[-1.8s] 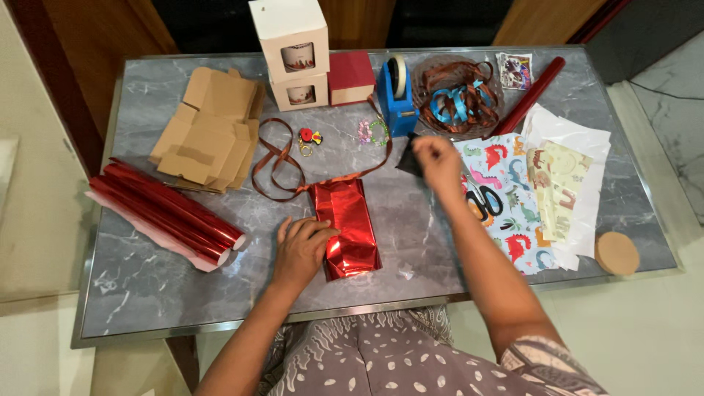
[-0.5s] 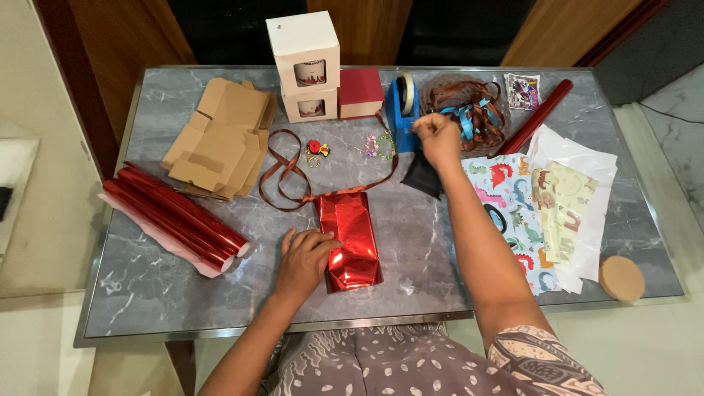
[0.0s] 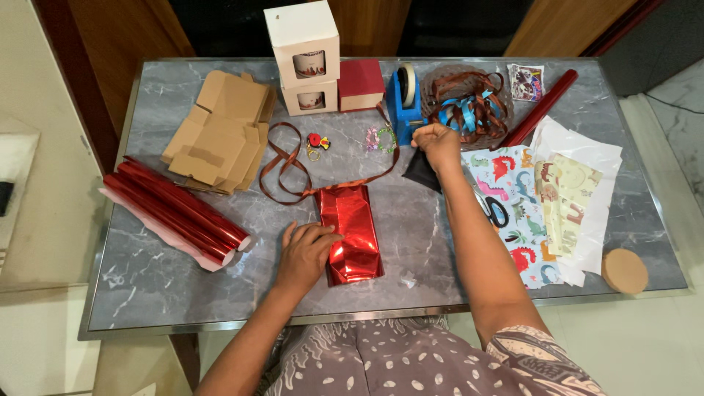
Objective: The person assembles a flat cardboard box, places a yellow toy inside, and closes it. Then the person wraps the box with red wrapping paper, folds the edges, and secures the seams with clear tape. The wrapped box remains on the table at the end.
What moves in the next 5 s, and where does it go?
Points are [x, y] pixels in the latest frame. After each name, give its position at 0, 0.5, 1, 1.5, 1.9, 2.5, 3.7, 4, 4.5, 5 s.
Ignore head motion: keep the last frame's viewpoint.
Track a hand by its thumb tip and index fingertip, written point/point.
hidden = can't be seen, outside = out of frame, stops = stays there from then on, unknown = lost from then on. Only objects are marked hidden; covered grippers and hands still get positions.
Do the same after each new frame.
box wrapped in red foil paper: [350, 234] [350, 234] [350, 234] [350, 234] [350, 234] [340, 228] [344, 230] [349, 232] [343, 219] [346, 221]
piece of clear tape: hidden hidden hidden hidden [415, 122] [354, 232] [356, 233] [366, 230] hidden hidden
left hand: [332, 246]/[338, 236] [332, 246]/[338, 237] [332, 246]/[338, 237] [332, 247]/[339, 237] [331, 245]/[338, 235] [333, 248]/[338, 234] [338, 251]/[346, 238] [340, 254]/[345, 238] [344, 249]/[343, 217] [335, 245]/[343, 218]
right hand: [416, 136]/[416, 135] [414, 137]/[413, 124] [417, 134]/[414, 123] [415, 137]/[414, 124] [421, 143]/[416, 124] [362, 236]/[359, 216] [365, 232]/[370, 219] [375, 227]/[381, 213] [351, 246]/[362, 204] [355, 248]/[365, 211]

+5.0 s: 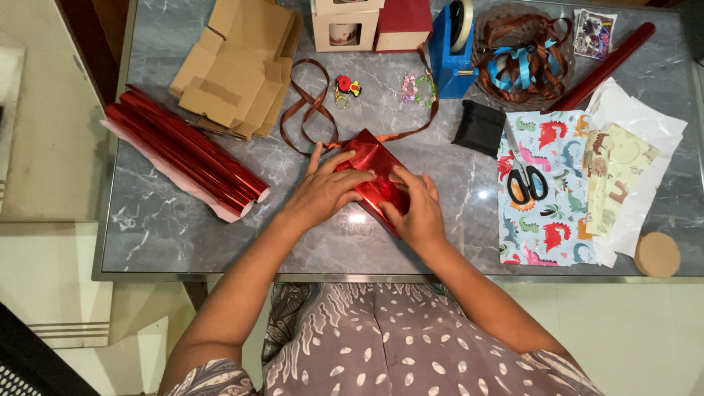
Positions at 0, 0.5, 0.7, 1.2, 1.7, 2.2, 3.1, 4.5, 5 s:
piece of clear tape: hidden hidden hidden [383, 177] [376, 179] [374, 180] stops
left hand: [360, 202]/[372, 173] [364, 195]/[371, 182] [363, 192]/[368, 184] [364, 192]/[368, 182] [367, 192]/[369, 158] [368, 191]/[367, 165] [368, 192]/[369, 177] stops
right hand: [382, 207]/[398, 169] [375, 214]/[401, 174] [377, 210]/[398, 172] [393, 181]/[399, 160] [385, 183]/[390, 168] [384, 184]/[390, 169] [384, 184]/[389, 169] [410, 191]/[401, 183] [395, 196]/[376, 187]

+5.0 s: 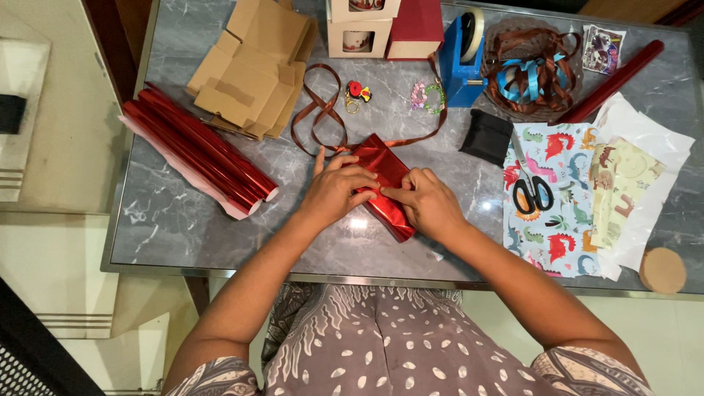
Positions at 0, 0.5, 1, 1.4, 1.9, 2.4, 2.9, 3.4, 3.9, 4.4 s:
box wrapped in red foil paper: [384, 186] [384, 187] [383, 187] [384, 187] [380, 184] [383, 185] [378, 196] [377, 198] [378, 205] [390, 215]
left hand: [372, 198]/[374, 186] [372, 200]/[373, 186] [372, 200]/[367, 186] [372, 199]/[366, 186] [369, 196]/[367, 177] [365, 190]/[361, 176] [355, 199]/[343, 174] [356, 198]/[345, 172] [357, 203]/[347, 177] [371, 211]/[360, 178]
right hand: [403, 202]/[384, 192] [396, 196]/[379, 191] [403, 206]/[379, 194] [418, 214]/[404, 211] [404, 200]/[381, 187] [417, 192]/[413, 168] [411, 202]/[415, 180] [402, 191]/[405, 172] [405, 197]/[409, 175] [415, 201]/[419, 177]

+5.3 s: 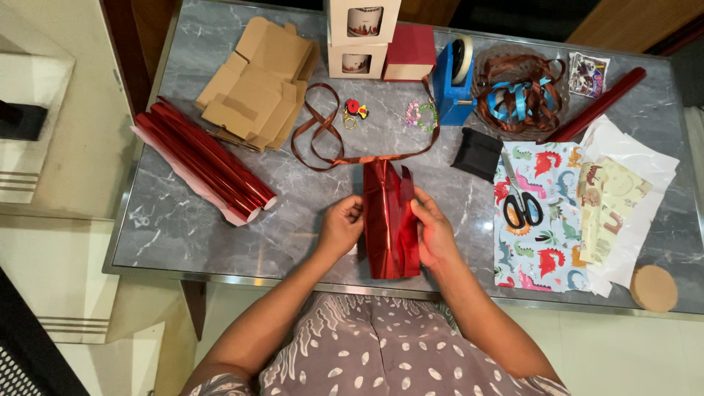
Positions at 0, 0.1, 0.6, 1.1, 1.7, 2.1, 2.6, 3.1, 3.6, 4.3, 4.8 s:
box wrapped in red foil paper: [391, 220] [391, 219] [395, 221] [392, 223] [390, 227] [396, 222] [445, 191] [479, 185] [430, 194] [360, 214] [364, 211]
left hand: [368, 212]/[370, 206] [363, 213]/[363, 205] [366, 213]/[372, 210] [367, 217]/[372, 212] [366, 213]/[380, 210] [370, 215]/[373, 213] [366, 199]/[369, 201] [418, 226]/[427, 212] [369, 174]/[389, 162] [340, 195]/[347, 179] [336, 202]/[318, 177]
right hand: [414, 203]/[410, 187] [416, 203]/[411, 188] [421, 202]/[421, 183] [416, 204]/[415, 185] [417, 207]/[424, 181] [426, 202]/[431, 179] [467, 185]/[450, 179] [510, 183]/[501, 178] [464, 187]/[467, 169] [443, 201]/[453, 183] [400, 198]/[400, 179]

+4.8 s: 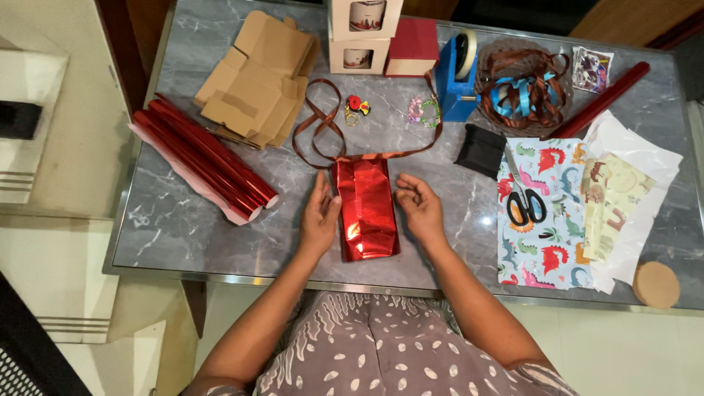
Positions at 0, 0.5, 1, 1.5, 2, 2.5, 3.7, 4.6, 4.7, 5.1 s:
box wrapped in red foil paper: [366, 209] [368, 218] [373, 222] [373, 226] [373, 227] [373, 230] [372, 235] [378, 235] [379, 234] [380, 223]
left hand: [337, 200]/[319, 175] [349, 213]/[338, 188] [352, 215]/[344, 191] [352, 210]/[349, 196] [353, 208]/[352, 193] [354, 200]/[354, 199] [355, 199]/[358, 196] [339, 220]/[357, 184] [346, 235]/[368, 204] [356, 232]/[363, 200]
right hand: [402, 195]/[402, 177] [394, 211]/[395, 193] [397, 212]/[396, 192] [393, 204]/[389, 194] [396, 200]/[394, 192] [394, 193]/[390, 201] [390, 195]/[386, 195] [388, 191]/[391, 197] [386, 189]/[388, 193] [392, 181]/[390, 179]

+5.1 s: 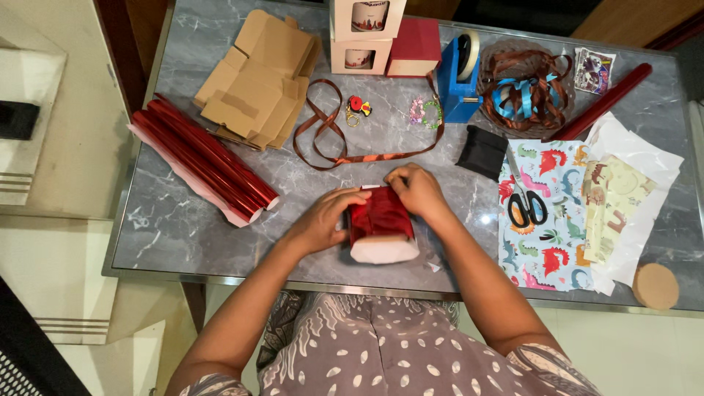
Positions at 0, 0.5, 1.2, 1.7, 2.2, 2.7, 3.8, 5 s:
box wrapped in red foil paper: [381, 223] [377, 190] stops
left hand: [357, 232]/[364, 200] [360, 208]/[346, 169] [355, 203]/[339, 172] [354, 209]/[346, 187] [356, 213]/[354, 192] [350, 210]/[359, 193] [353, 212]/[349, 199] [363, 210]/[357, 192]
right hand: [393, 180]/[390, 179] [401, 211]/[406, 186] [401, 205]/[410, 185] [399, 207]/[405, 186] [401, 209]/[401, 188] [403, 208]/[398, 189] [398, 209]/[404, 196] [395, 208]/[392, 194]

